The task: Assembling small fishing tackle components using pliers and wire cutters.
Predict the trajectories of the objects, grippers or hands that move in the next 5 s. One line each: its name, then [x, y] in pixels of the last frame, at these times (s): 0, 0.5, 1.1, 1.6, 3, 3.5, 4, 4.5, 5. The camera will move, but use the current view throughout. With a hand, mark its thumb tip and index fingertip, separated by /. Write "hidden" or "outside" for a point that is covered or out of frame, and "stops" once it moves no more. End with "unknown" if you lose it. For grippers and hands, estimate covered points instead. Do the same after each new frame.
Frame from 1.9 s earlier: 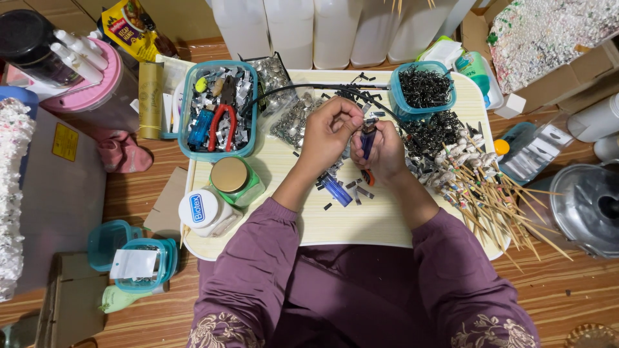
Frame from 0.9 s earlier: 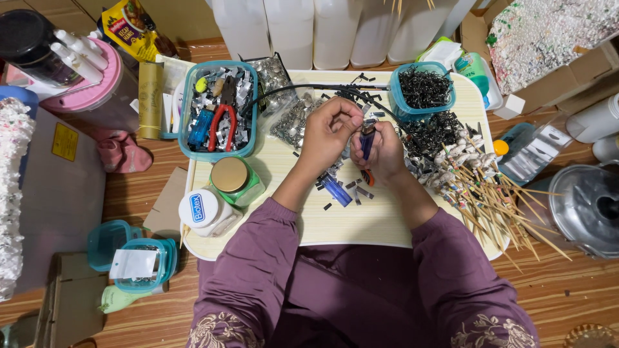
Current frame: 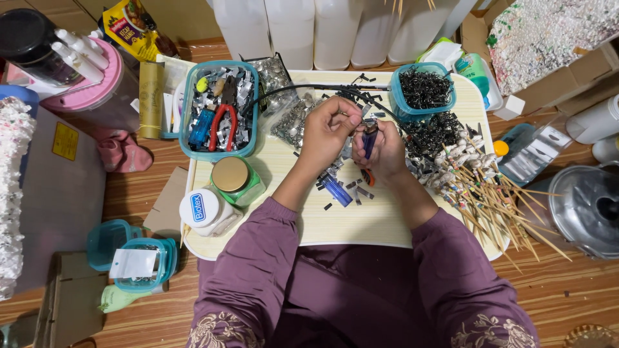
blue lighter: [369, 141] [369, 141] [367, 141] [357, 141] [340, 160] stops
orange-handled pliers: [368, 175] [368, 175] [368, 175] [368, 175] [357, 119] [349, 125] stops
small metal tackle piece: [364, 117] [363, 116] [363, 114] [346, 111] [325, 94] stops
left hand: [358, 115]/[357, 115] [358, 115]/[357, 116] [356, 115]/[357, 117] [342, 103]/[343, 103] [316, 89]/[319, 92] [313, 87]/[315, 89] [317, 90]/[321, 94] stops
right hand: [379, 118]/[360, 143] [379, 117]/[359, 142] [376, 119]/[356, 142] [346, 148]/[354, 148] [352, 132]/[358, 149] [341, 138]/[347, 148] stops

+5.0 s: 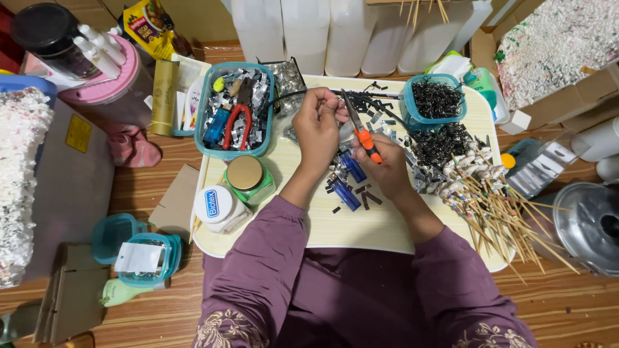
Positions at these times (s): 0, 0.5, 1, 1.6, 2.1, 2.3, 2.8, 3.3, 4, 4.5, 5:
orange-handled pliers: [362, 131] [363, 131] [363, 130] [367, 130] [374, 127] [375, 128] [377, 132] [376, 130] [366, 133] [369, 136] [382, 128]
small metal tackle piece: [339, 100] [338, 98] [339, 98] [339, 98] [344, 109] [342, 114] [345, 116] [348, 107] stops
left hand: [331, 96]/[336, 99] [329, 95]/[334, 99] [331, 95]/[334, 98] [330, 95]/[335, 97] [337, 98]/[341, 104] [337, 102]/[339, 108] [339, 105]/[340, 113] [341, 101]/[343, 106] [342, 97]/[344, 103] [340, 101]/[343, 104] [335, 99]/[338, 102]
right hand: [355, 148]/[354, 158] [359, 148]/[359, 164] [357, 148]/[355, 157] [360, 143]/[357, 145] [368, 137]/[373, 134] [368, 134]/[376, 133] [367, 136]/[378, 138] [368, 139]/[375, 139] [360, 147]/[357, 154] [360, 149]/[364, 162] [373, 139]/[375, 155]

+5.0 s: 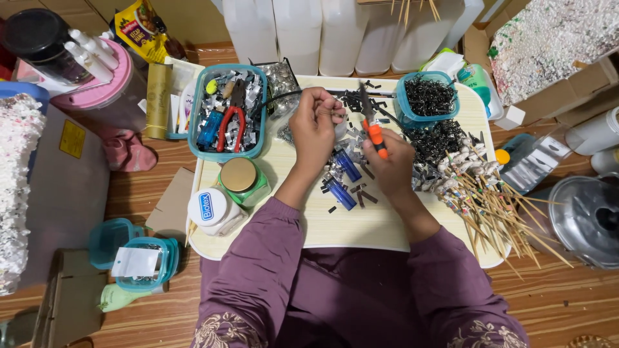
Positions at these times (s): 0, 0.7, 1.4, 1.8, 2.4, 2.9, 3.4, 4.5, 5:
orange-handled pliers: [372, 126] [364, 138] [387, 145] stops
small metal tackle piece: [337, 102] [345, 110] [371, 111] hidden hidden hidden hidden hidden hidden
left hand: [327, 97]/[330, 100] [346, 102]/[345, 106] [370, 113]/[365, 112] [412, 133]/[407, 131] [362, 146]/[357, 137] [338, 154]/[337, 148] [334, 170]/[333, 164] [348, 143]/[350, 140] [347, 141]/[348, 136]
right hand: [367, 137]/[369, 153] [366, 155]/[374, 152] [411, 107]/[411, 104] [454, 111]/[446, 109] [410, 124]/[408, 115] [355, 157]/[353, 153] [350, 162]/[346, 148] [353, 154]/[352, 148] [357, 147]/[354, 149]

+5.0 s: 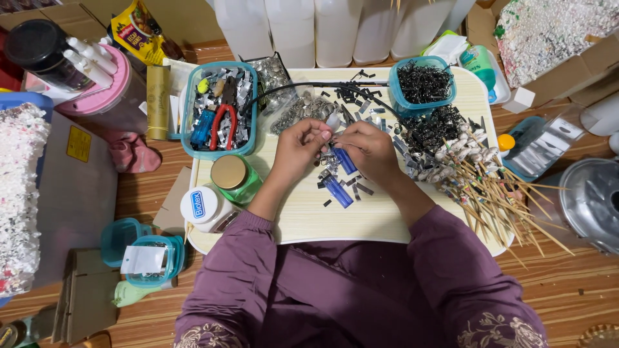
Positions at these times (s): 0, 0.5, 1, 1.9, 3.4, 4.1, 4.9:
right hand: [338, 139]/[334, 142] [351, 136]/[339, 137] [351, 139]/[340, 142] [347, 134]/[343, 139] [345, 140]/[340, 144] stops

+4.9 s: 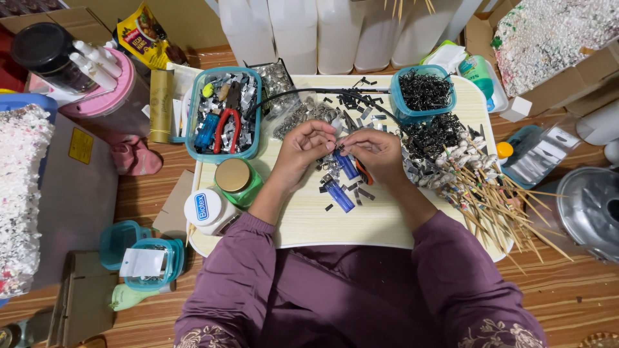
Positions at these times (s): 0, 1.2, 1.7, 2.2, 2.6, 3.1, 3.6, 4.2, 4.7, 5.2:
small metal tackle piece: [338, 146] [340, 145] [340, 144] [340, 135] [343, 138] [346, 141] [354, 147] [384, 141] stops
left hand: [336, 146]/[334, 128] [339, 146]/[338, 128] [340, 146]/[338, 132] [330, 138]/[329, 129] [335, 135]/[338, 130] [339, 143]/[337, 139] [353, 148]/[348, 149] [379, 138]/[376, 139] [381, 143]/[377, 144] [380, 143]/[375, 144]
right hand: [345, 147]/[344, 143] [344, 143]/[345, 146] [344, 145]/[346, 150] [353, 134]/[348, 134] [353, 137]/[350, 138] [358, 135]/[352, 139] [375, 122]/[374, 113] [401, 145]/[398, 147] [405, 143]/[404, 148] [396, 142]/[392, 146]

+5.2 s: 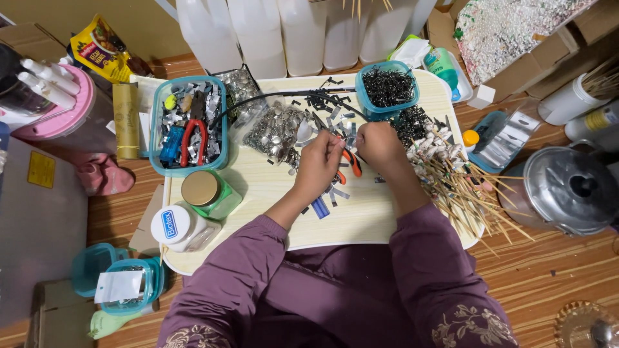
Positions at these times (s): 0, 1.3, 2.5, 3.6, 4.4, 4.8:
right hand: [362, 142]/[360, 146] [356, 133]/[353, 129] [352, 149]/[356, 141] [360, 126]/[354, 117] [358, 144]/[358, 130] [364, 140]/[363, 133]

